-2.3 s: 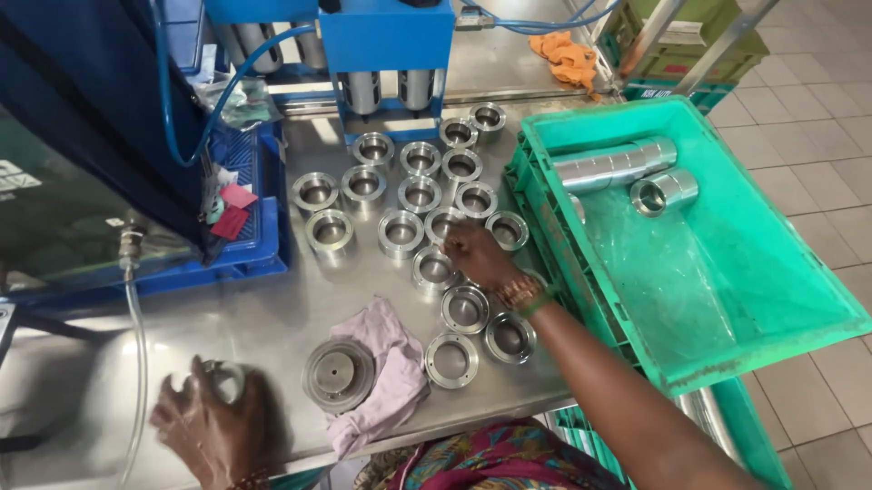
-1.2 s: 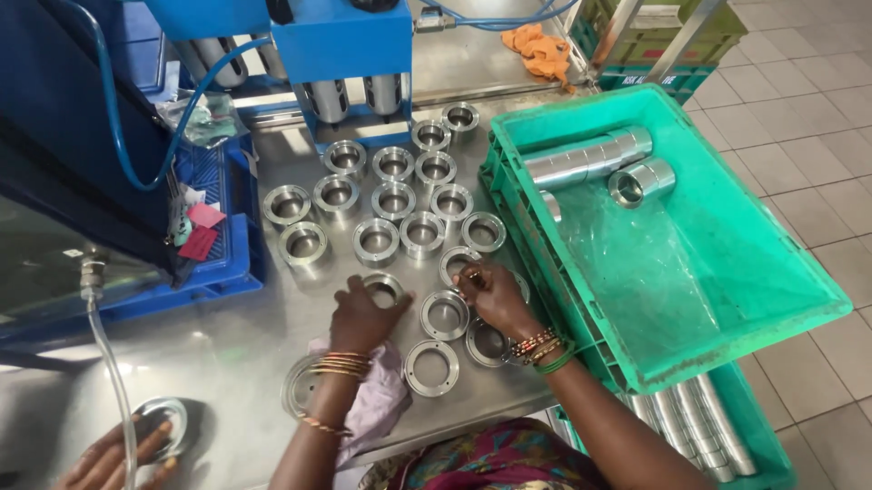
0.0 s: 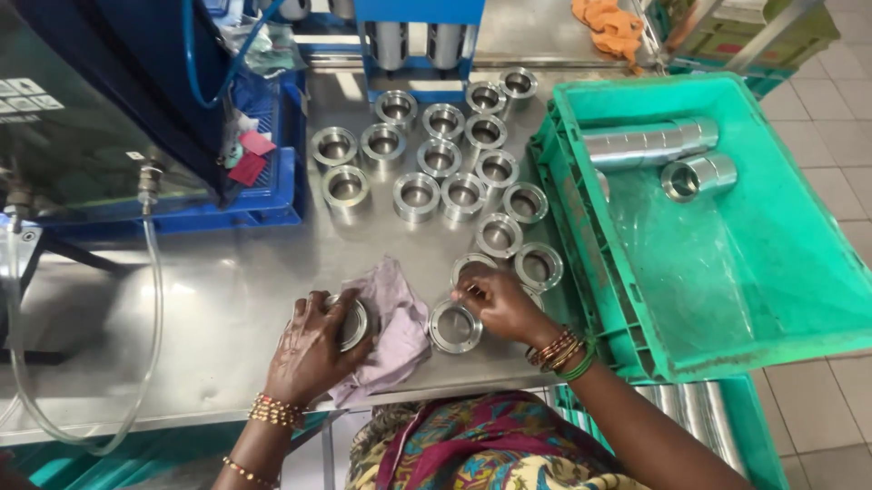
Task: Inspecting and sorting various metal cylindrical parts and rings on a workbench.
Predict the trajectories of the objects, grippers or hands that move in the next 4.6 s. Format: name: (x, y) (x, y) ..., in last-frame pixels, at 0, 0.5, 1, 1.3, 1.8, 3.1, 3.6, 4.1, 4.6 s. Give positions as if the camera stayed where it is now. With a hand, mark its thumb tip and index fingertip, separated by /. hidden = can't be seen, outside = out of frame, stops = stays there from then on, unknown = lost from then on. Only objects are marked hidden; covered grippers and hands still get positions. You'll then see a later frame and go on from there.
shiny steel ring: (347, 323) (256, 330) (211, 343) stops
shiny steel ring: (455, 327) (455, 327) (455, 327) (455, 327) (460, 330) (326, 322) (348, 329) (355, 331) (343, 330)
thin metal gauge pin: (461, 293) (446, 324) (447, 325) (485, 343) (479, 300) (496, 275) (478, 287) (462, 293) (462, 291)
left hand: (368, 349)/(355, 290) (291, 327)/(239, 304) (312, 310)/(278, 290) (408, 323)/(398, 308) (479, 367)/(467, 339) (365, 331)/(310, 303) (366, 360)/(362, 294) (372, 354)/(370, 291) (365, 352)/(337, 294)
right hand: (453, 299)/(459, 298) (440, 327)/(446, 325) (448, 329)/(460, 331) (476, 348)/(487, 345) (470, 306)/(477, 304) (485, 277)/(489, 282) (475, 288)/(481, 286) (463, 294)/(468, 295) (463, 294)/(465, 292)

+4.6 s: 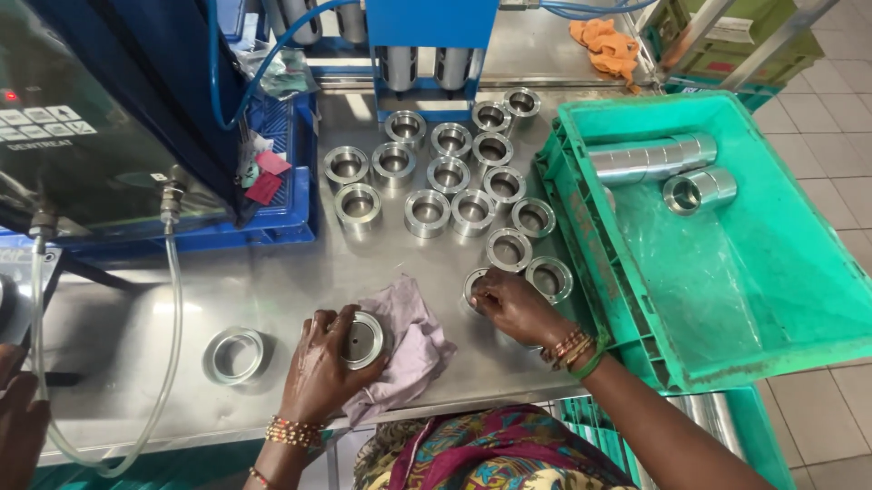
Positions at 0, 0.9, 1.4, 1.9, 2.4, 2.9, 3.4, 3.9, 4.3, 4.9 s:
shiny steel ring: (361, 340) (233, 303) (204, 296) stops
shiny steel ring: (478, 290) (478, 290) (478, 290) (466, 311) (455, 300) (360, 332) (363, 332) (281, 300) (236, 324) (233, 322)
thin metal gauge pin: (476, 298) (478, 272) (510, 286) (544, 282) (538, 283) (494, 281) (481, 273) (438, 221) (428, 218) (412, 188)
left hand: (384, 362)/(354, 305) (272, 305)/(204, 298) (454, 310)/(442, 285) (461, 297)/(465, 314) (478, 314)/(437, 286) (388, 348)/(342, 308) (392, 340)/(353, 296) (314, 304)/(266, 278) (266, 318)/(221, 299) (264, 319)/(220, 301)
right hand: (477, 301)/(479, 299) (476, 270)/(486, 271) (506, 287)/(514, 287) (538, 281)/(538, 283) (530, 282)/(533, 288) (486, 282)/(491, 286) (470, 276)/(478, 282) (432, 224)/(440, 224) (421, 221)/(429, 221) (408, 190)/(413, 195)

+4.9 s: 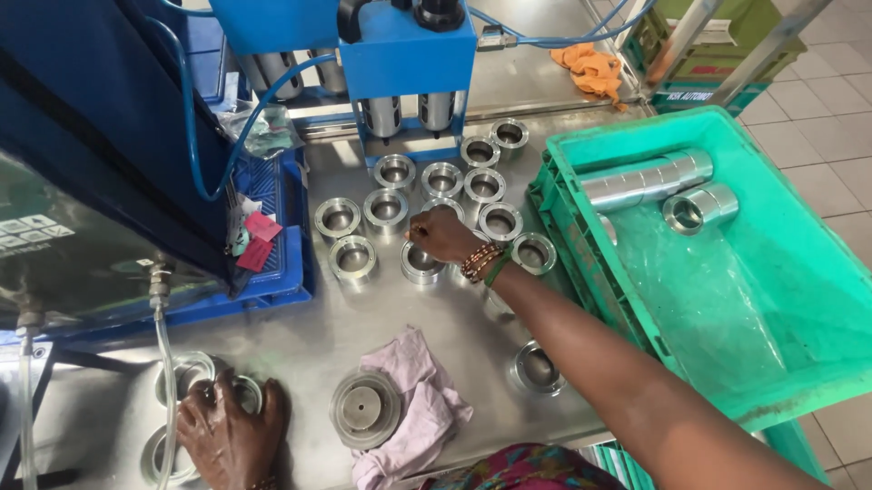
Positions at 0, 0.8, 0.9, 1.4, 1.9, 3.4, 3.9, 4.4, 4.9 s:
shiny steel ring: (243, 395) (242, 395) (243, 394) (211, 419) stops
shiny steel ring: (422, 261) (422, 261) (422, 261) (422, 261) (442, 299) (377, 411) (368, 402) (264, 363) (231, 367)
thin metal gauge pin: (413, 233) (409, 241) (412, 242) (453, 239) (473, 243) (430, 322) (402, 267) (373, 248) (367, 253)
left hand: (274, 386)/(227, 373) (273, 388)/(228, 375) (272, 387)/(228, 372) (416, 309)/(398, 289) (436, 286)/(435, 299) (391, 441)/(369, 362) (394, 405)/(353, 358) (299, 357)/(244, 342) (267, 361)/(218, 344)
right hand: (409, 235)/(415, 239) (405, 244)/(412, 244) (409, 241)/(416, 241) (448, 241)/(452, 241) (466, 231)/(467, 242) (433, 305)/(433, 311) (399, 253)/(398, 256) (369, 243)/(374, 247) (361, 248)/(366, 255)

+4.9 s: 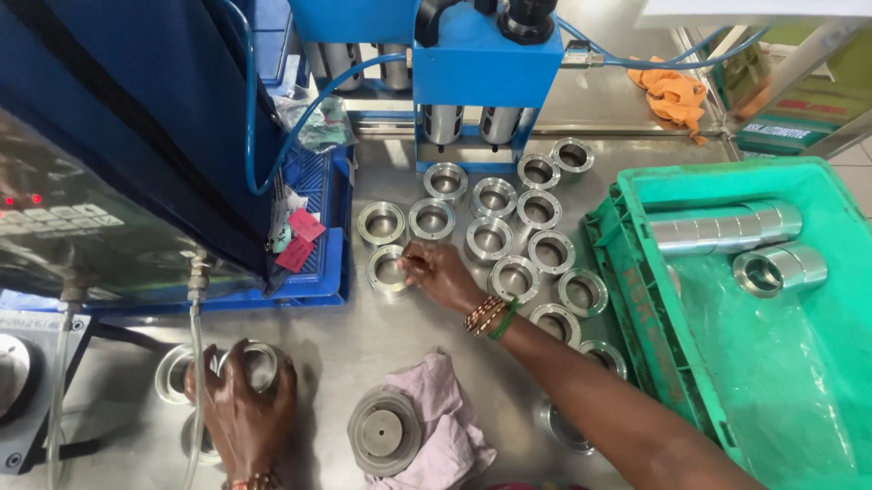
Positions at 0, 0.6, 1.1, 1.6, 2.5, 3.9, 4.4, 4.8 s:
shiny steel ring: (253, 365) (235, 358) stops
shiny steel ring: (390, 269) (390, 269) (390, 269) (412, 312) (381, 414) (359, 385) (279, 377) (248, 404)
thin metal gauge pin: (403, 265) (381, 255) (389, 239) (447, 249) (440, 287) (403, 219) (388, 212) (373, 209)
left hand: (288, 362)/(244, 337) (375, 318)/(363, 304) (417, 300)/(401, 273) (415, 297)/(393, 291) (415, 429)/(370, 390) (384, 397)/(351, 340) (309, 376)/(278, 345) (312, 356)/(292, 335)
right hand: (398, 260)/(402, 267) (376, 248)/(383, 255) (386, 237)/(394, 239) (445, 238)/(444, 243) (445, 275)/(446, 282) (398, 220)/(406, 224) (386, 212)/(393, 216) (370, 206)/(376, 210)

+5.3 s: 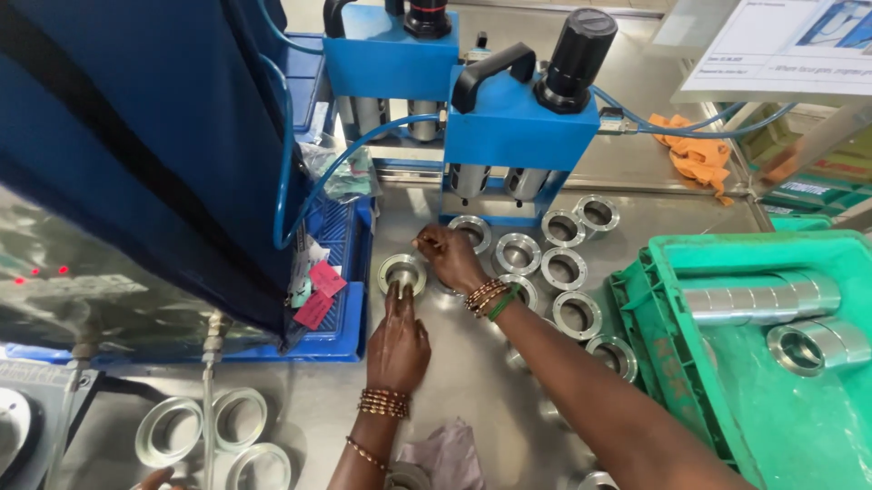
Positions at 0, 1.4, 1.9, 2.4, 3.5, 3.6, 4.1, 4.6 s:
shiny steel ring: (402, 276) (409, 439) outside outside (314, 460) stops
shiny steel ring: (597, 483) (597, 483) (597, 483) (597, 483) (597, 483) (597, 483) (601, 486) outside
thin metal gauge pin: (418, 242) (557, 375) (579, 480) outside outside outside (640, 480) outside
left hand: (417, 321)/(406, 284) (450, 456)/(399, 421) outside/(400, 465) outside/(385, 464) (445, 457)/(415, 422) (493, 474)/(473, 443) outside outside
right hand: (414, 245)/(418, 249) (557, 369)/(554, 370) (589, 475)/(580, 471) outside/(591, 488) outside outside (642, 483)/(641, 482) outside

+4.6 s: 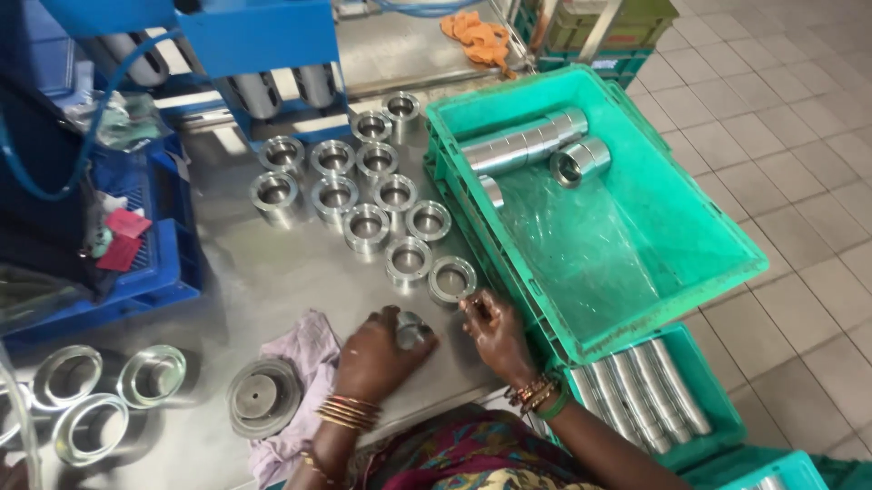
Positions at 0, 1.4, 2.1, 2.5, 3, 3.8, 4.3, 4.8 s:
shiny steel ring: (409, 331) (265, 381) (218, 324) (214, 323) (205, 332) stops
shiny steel ring: (409, 259) (409, 259) (409, 259) (409, 259) (409, 259) (395, 301) (252, 392) (270, 386)
thin metal gauge pin: (465, 306) (436, 262) (398, 251) (419, 236) (425, 241) (446, 250) (406, 276) (436, 271)
left hand: (429, 334)/(404, 323) (291, 384)/(251, 351) (252, 325)/(205, 301) (250, 318)/(201, 293) (414, 291)/(405, 263) (415, 317)/(372, 280) (288, 390)/(212, 379) (289, 400)/(254, 350)
right hand: (462, 305)/(462, 308) (431, 261)/(435, 271) (398, 250)/(400, 250) (419, 237)/(419, 239) (426, 236)/(429, 241) (442, 247)/(446, 250) (408, 272)/(411, 271) (433, 271)/(436, 271)

